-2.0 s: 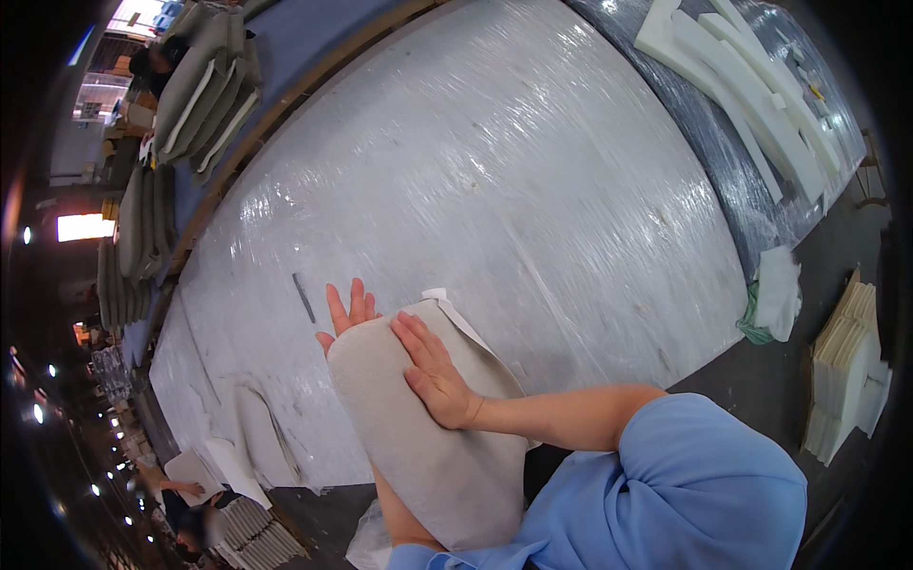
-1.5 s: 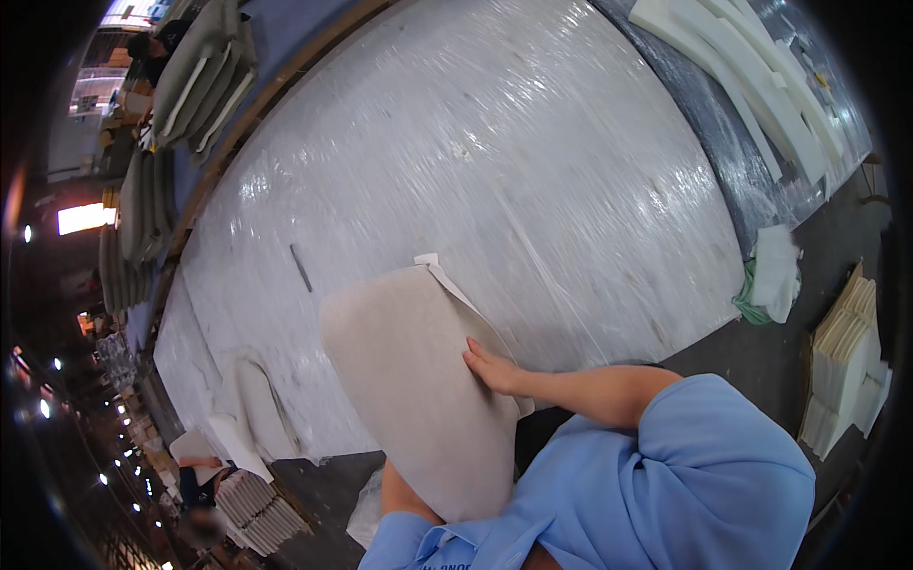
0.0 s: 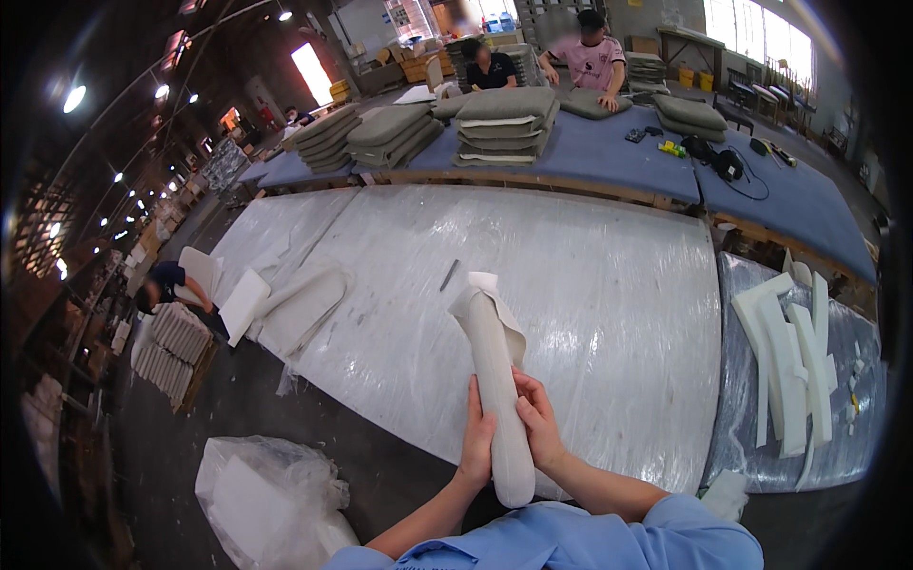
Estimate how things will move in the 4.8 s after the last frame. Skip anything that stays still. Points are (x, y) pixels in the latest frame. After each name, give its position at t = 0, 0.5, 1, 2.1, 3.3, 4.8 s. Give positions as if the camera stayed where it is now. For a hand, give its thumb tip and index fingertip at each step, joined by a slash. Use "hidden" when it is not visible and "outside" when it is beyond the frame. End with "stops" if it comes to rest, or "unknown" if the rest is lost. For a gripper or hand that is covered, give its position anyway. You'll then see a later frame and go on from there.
light grey fabric-covered cushion: (498, 392) (506, 396) (500, 392) (502, 381) (505, 379) (504, 373)
left hand: (493, 410)/(482, 375) (491, 333)/(468, 310) (456, 311)/(462, 287) (475, 290)/(484, 285) (465, 279)/(478, 299) (467, 286)/(478, 296)
right hand: (520, 397)/(512, 375) (519, 345)/(524, 320) (511, 298)/(508, 296) (500, 283)/(493, 289) (466, 261)/(479, 273) (491, 276)/(486, 279)

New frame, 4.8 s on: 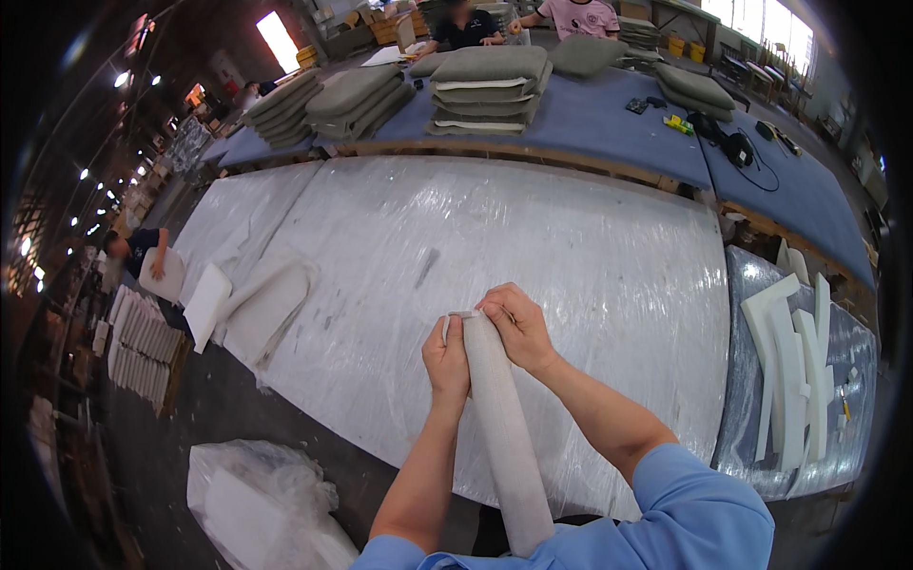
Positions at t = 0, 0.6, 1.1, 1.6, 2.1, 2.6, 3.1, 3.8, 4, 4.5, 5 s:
light grey fabric-covered cushion: (505, 427) (486, 436) (461, 458) (452, 459) (484, 465) (492, 506) (506, 512) (515, 510) (510, 516) (498, 508) (502, 505)
left hand: (454, 315)/(469, 324) (420, 300)/(444, 319) (415, 341)/(413, 337) (348, 372)/(358, 373) (406, 503)/(396, 495) (392, 516)/(398, 500) (431, 503)/(419, 486) (471, 448)/(471, 431) (471, 446)/(467, 438) (451, 439)/(445, 442) (453, 440)/(446, 440)
right hand: (486, 305)/(480, 307) (441, 304)/(444, 307) (423, 329)/(425, 338) (484, 348)/(485, 347) (574, 371)/(553, 375) (603, 467)/(597, 461) (551, 440)/(557, 421) (544, 407)/(543, 407) (535, 416)/(538, 419) (538, 400)/(544, 409) (533, 399)/(540, 406)

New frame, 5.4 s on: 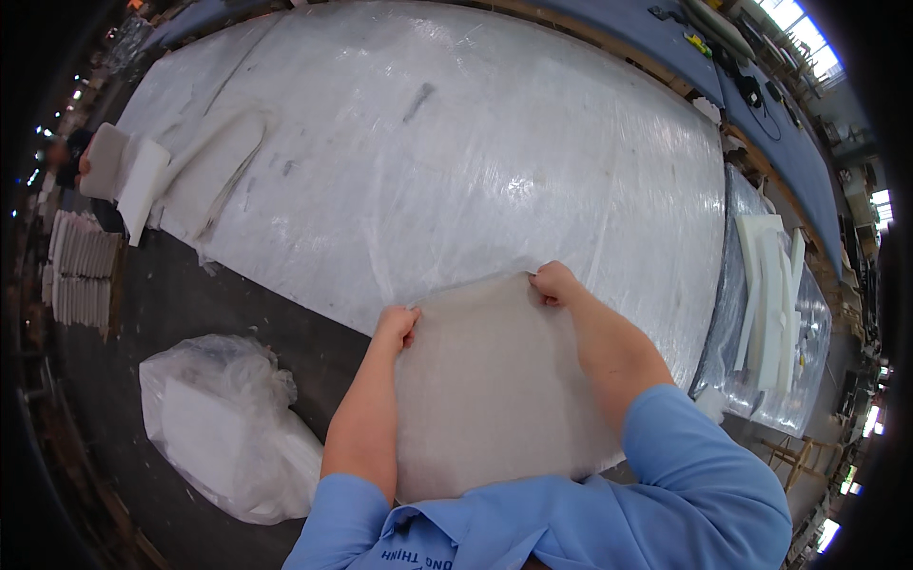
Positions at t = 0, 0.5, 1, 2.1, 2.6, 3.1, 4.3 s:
light grey fabric-covered cushion: (494, 388) (491, 384) (495, 388) (493, 386) (495, 384) (490, 369) (482, 357)
left hand: (421, 309)/(417, 317) (411, 300)/(418, 315) (421, 299)/(426, 307) (429, 299)/(426, 310) (413, 295)/(411, 306) (408, 289)/(411, 303) (476, 399)/(471, 368)
right hand: (528, 280)/(536, 291) (532, 262)/(537, 275) (516, 284)/(525, 290) (517, 277)/(529, 283) (541, 263)/(545, 272) (537, 272)/(544, 271) (536, 412)/(520, 373)

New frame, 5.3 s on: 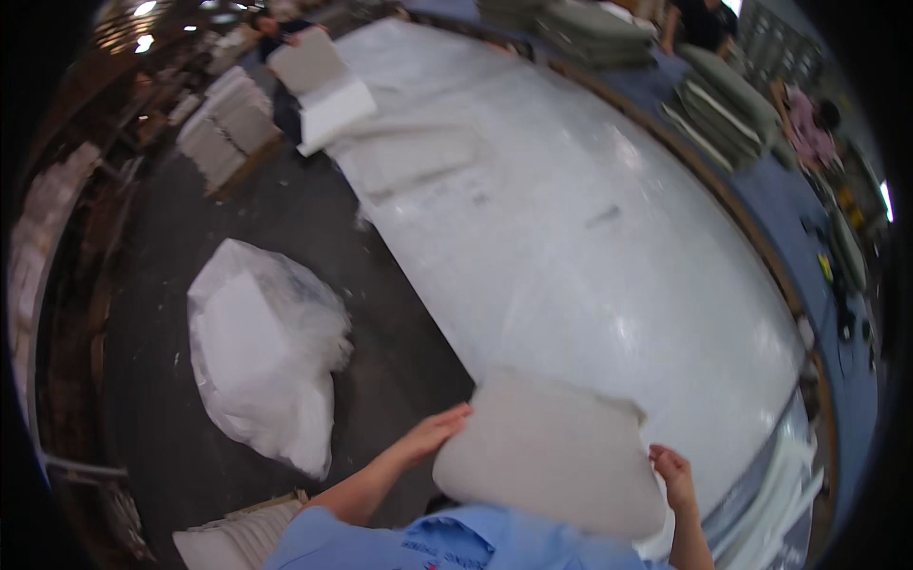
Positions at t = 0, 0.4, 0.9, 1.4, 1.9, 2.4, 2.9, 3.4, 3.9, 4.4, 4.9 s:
light grey fabric-covered cushion: (553, 453) (566, 442) (585, 429) (576, 431) (638, 424) (621, 427) (631, 428) (638, 431) (634, 430) (633, 431) (642, 432)
left hand: (469, 416)/(475, 405) (455, 378)/(489, 380) (449, 348)/(496, 367) (436, 376)/(464, 375) (542, 460)/(562, 423) (559, 483)/(586, 430) (596, 490)/(625, 431) (698, 353)/(730, 353) (702, 337)/(717, 338) (711, 341)/(714, 333) (718, 329)/(706, 335)
right hand: (658, 451)/(649, 445) (706, 481)/(678, 469) (719, 447)/(681, 437) (710, 443)/(672, 433) (640, 430)/(628, 429) (655, 403)/(669, 389) (723, 356)/(719, 351) (728, 372)/(717, 370) (724, 372)/(726, 356) (720, 375)/(719, 358) (743, 370)/(726, 371)

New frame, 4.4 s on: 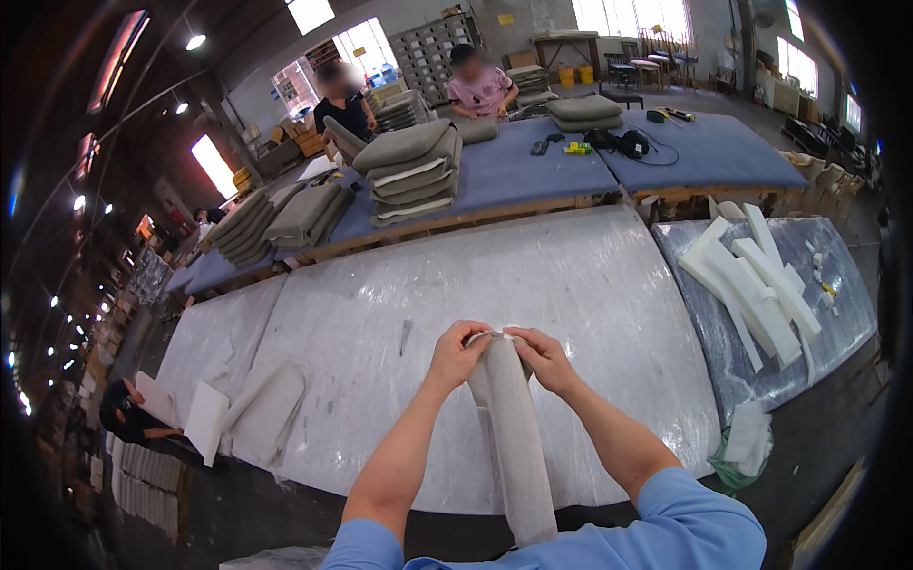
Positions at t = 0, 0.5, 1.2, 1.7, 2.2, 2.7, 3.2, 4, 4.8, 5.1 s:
light grey fabric-covered cushion: (515, 435) (524, 428) (537, 427) (501, 423) (501, 419) (511, 418) (518, 429) (490, 400) (516, 454) (480, 424)
left hand: (489, 337)/(488, 330) (485, 326)/(490, 336) (485, 334)/(495, 347) (451, 341)/(459, 345) (463, 330)/(472, 338) (463, 318)/(477, 333) (464, 316)/(473, 321) (489, 491)/(455, 467) (490, 510)/(467, 478) (534, 513)/(509, 477)
right hand: (518, 342)/(509, 335) (537, 315)/(529, 331) (521, 289)/(525, 324) (484, 313)/(493, 334) (475, 313)/(493, 332) (464, 303)/(485, 321) (516, 383)/(523, 353) (509, 332)/(532, 310) (580, 426)/(576, 404) (506, 473)/(528, 397)

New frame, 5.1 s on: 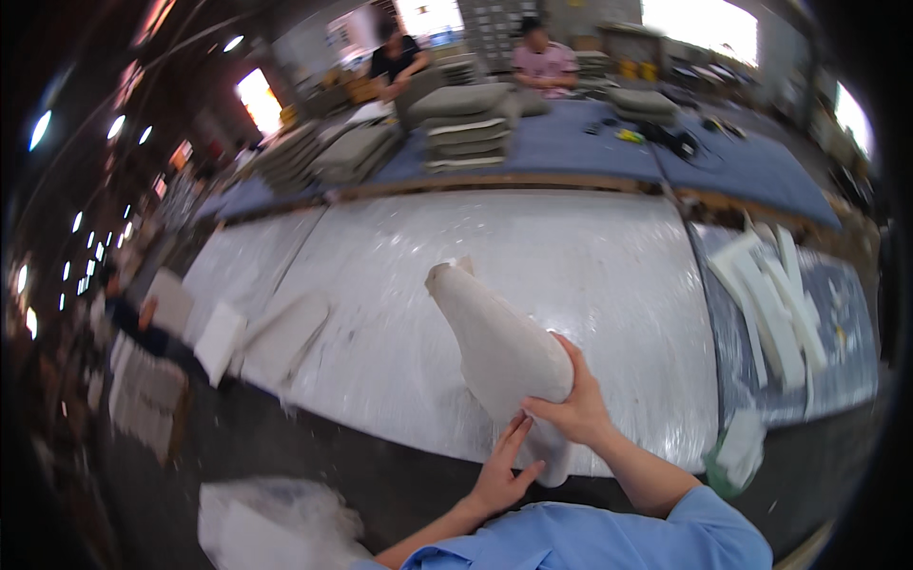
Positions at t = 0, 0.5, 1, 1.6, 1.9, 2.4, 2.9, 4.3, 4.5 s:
light grey fabric-covered cushion: (502, 359) (426, 419) (407, 430) (417, 446) (406, 447) (439, 441) (449, 437) (460, 433) (459, 435)
left hand: (536, 462)/(518, 421) (380, 444)/(347, 429) (394, 457)/(388, 449) (434, 467)/(437, 463) (416, 474)/(422, 468) (414, 474)/(430, 458) (429, 469)/(441, 467) (432, 475)/(439, 466) (431, 473)/(449, 466)
right hand: (522, 407)/(553, 338) (491, 431)/(475, 378) (445, 425)/(402, 393) (402, 454)/(363, 431) (367, 450)/(367, 432) (371, 452)/(389, 463) (410, 444)/(408, 441) (407, 455)/(418, 446) (407, 463)/(418, 450)

